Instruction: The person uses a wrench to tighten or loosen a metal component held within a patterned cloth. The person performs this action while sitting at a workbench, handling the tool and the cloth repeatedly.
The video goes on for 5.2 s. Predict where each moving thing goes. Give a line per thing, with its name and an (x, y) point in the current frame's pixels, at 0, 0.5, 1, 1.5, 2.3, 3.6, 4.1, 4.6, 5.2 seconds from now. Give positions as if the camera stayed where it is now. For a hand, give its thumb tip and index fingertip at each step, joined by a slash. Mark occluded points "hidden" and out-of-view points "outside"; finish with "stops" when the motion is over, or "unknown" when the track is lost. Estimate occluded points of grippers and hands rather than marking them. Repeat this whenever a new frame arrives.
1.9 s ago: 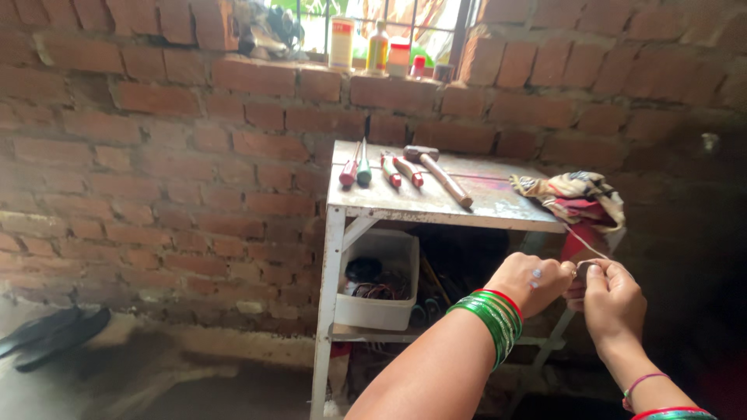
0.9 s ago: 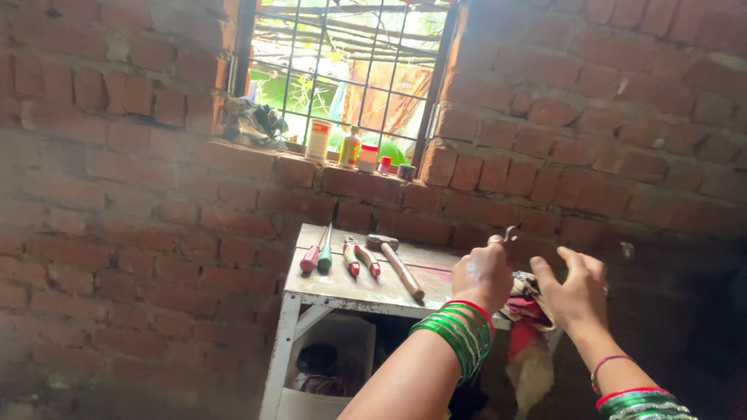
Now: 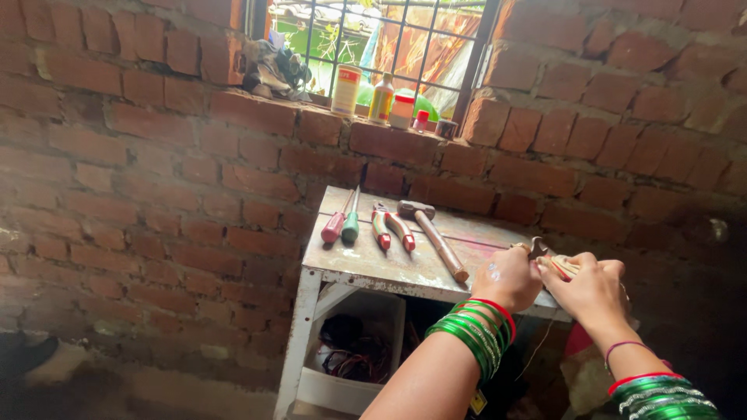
small metal wrench: (535, 251) (599, 264) outside outside outside hidden hidden hidden hidden
patterned cream, red and black cloth: (570, 286) (658, 302) outside outside outside outside outside outside outside
left hand: (537, 263)/(526, 262) (590, 279)/(588, 273) outside outside outside outside outside outside outside
right hand: (540, 269)/(572, 261) (671, 290)/(704, 290) outside outside outside outside outside outside outside

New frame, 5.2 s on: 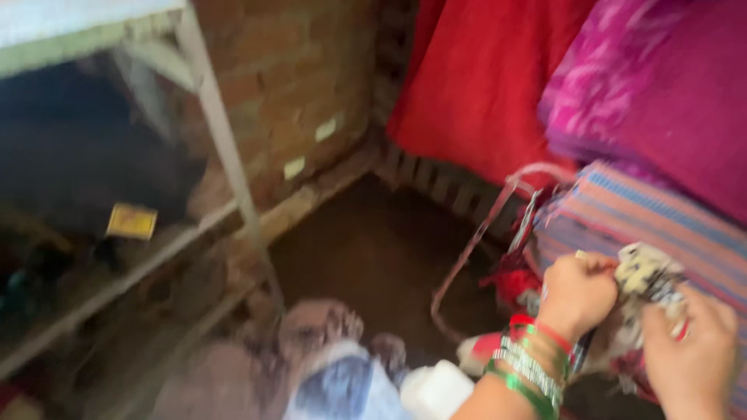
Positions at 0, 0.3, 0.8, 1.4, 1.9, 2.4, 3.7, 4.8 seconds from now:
patterned cream, red and black cloth: (640, 301) (604, 300) (606, 304) (607, 304) (616, 306) (621, 306) (618, 305) (613, 307)
left hand: (619, 276)/(618, 265) (590, 280)/(589, 266) (594, 289)/(587, 278) (596, 295)/(587, 284) (602, 293)/(600, 280) (606, 296)/(603, 284) (596, 288)/(594, 274) (587, 294)/(585, 280)
right hand: (656, 301)/(679, 290) (621, 309)/(638, 295) (627, 312)/(645, 297) (629, 318)/(645, 302) (635, 317)/(656, 307) (636, 318)/(657, 306) (633, 317)/(655, 304) (627, 316)/(650, 308)

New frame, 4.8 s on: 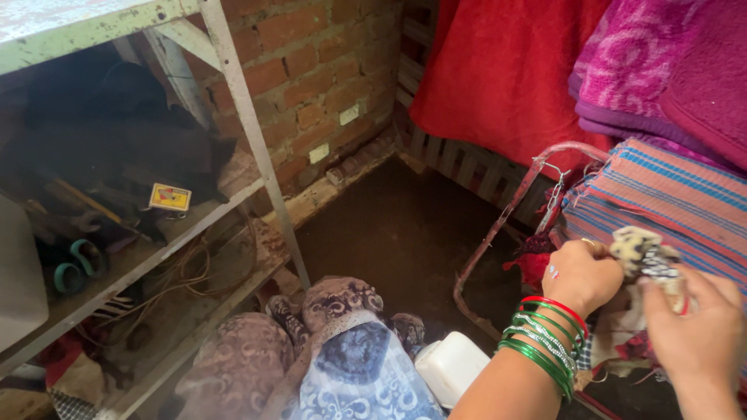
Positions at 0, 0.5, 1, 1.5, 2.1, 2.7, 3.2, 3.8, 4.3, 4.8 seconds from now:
patterned cream, red and black cloth: (638, 280) (639, 281) (634, 279) (634, 278) (637, 281) (639, 281) (635, 283) (644, 284) (689, 226) hidden
left hand: (610, 265)/(609, 252) (621, 258)/(611, 253) (609, 246)/(608, 242) (612, 248)/(606, 245) (613, 258)/(610, 252) (617, 260)/(613, 256) (620, 254)/(611, 253) (634, 280)/(623, 272) (666, 228)/(653, 214) unknown
right hand: (653, 289)/(678, 281) (649, 289)/(672, 279) (645, 288)/(670, 279) (643, 290)/(667, 279) (645, 291)/(669, 286) (652, 294)/(678, 285) (641, 292)/(668, 284) (653, 291)/(681, 285) (671, 243)/(733, 226) unknown

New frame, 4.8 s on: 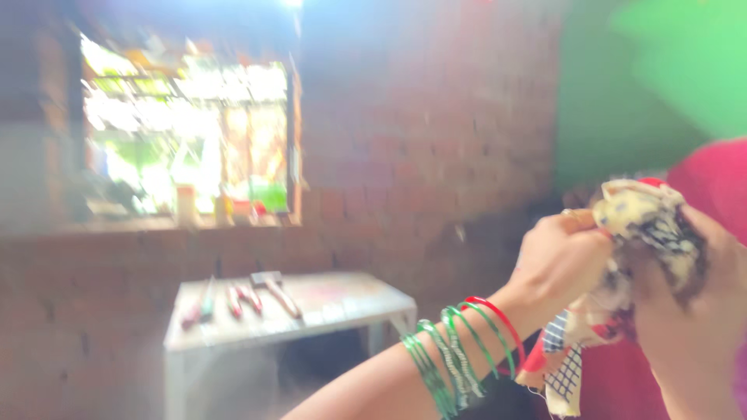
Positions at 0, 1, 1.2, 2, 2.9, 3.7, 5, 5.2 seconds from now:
patterned cream, red and black cloth: (624, 262) outside outside outside outside outside hidden outside
left hand: (601, 241)/(611, 226) outside outside outside unknown
right hand: (633, 250)/(686, 221) outside outside outside unknown

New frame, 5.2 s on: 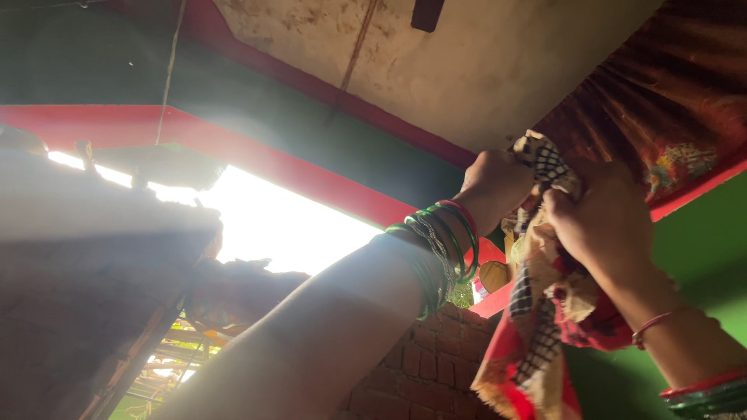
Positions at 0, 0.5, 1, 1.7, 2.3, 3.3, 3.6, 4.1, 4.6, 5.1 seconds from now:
patterned cream, red and black cloth: (546, 266) (537, 265) (566, 254) (649, 345) outside hidden hidden hidden hidden hidden
left hand: (523, 175)/(527, 180) (518, 169)/(518, 175) (525, 187)/(538, 182) (631, 334)/(643, 325) outside unknown
right hand: (554, 190)/(565, 174) (542, 196)/(556, 174) (577, 192)/(597, 168) (652, 324)/(648, 302) outside unknown

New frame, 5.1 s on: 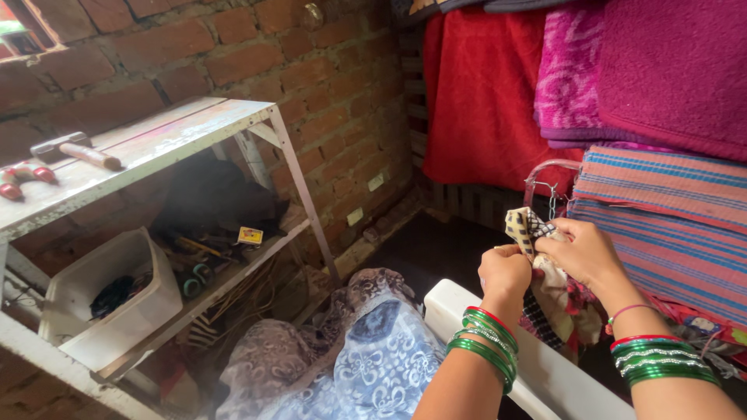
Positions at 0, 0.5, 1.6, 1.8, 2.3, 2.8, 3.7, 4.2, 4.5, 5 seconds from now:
patterned cream, red and black cloth: (542, 264) (548, 254) (542, 254) (546, 253) (542, 250) (536, 251) (569, 251) (562, 252) (550, 247) (522, 243)
left hand: (523, 260)/(526, 248) (524, 256)/(525, 248) (524, 257)/(523, 247) (523, 256)/(523, 245) (522, 253)/(524, 242) (524, 254)/(524, 241) (517, 245)/(522, 247) (522, 242)/(525, 246) (513, 249)/(515, 251) (499, 236)/(512, 249)
right hand: (541, 243)/(550, 232) (551, 238)/(564, 227) (544, 240)/(558, 219) (551, 237)/(567, 218) (545, 234)/(559, 214) (536, 235)/(546, 215) (613, 219)/(599, 217) (569, 208)/(555, 220) (546, 217)/(540, 224) (511, 235)/(514, 209)

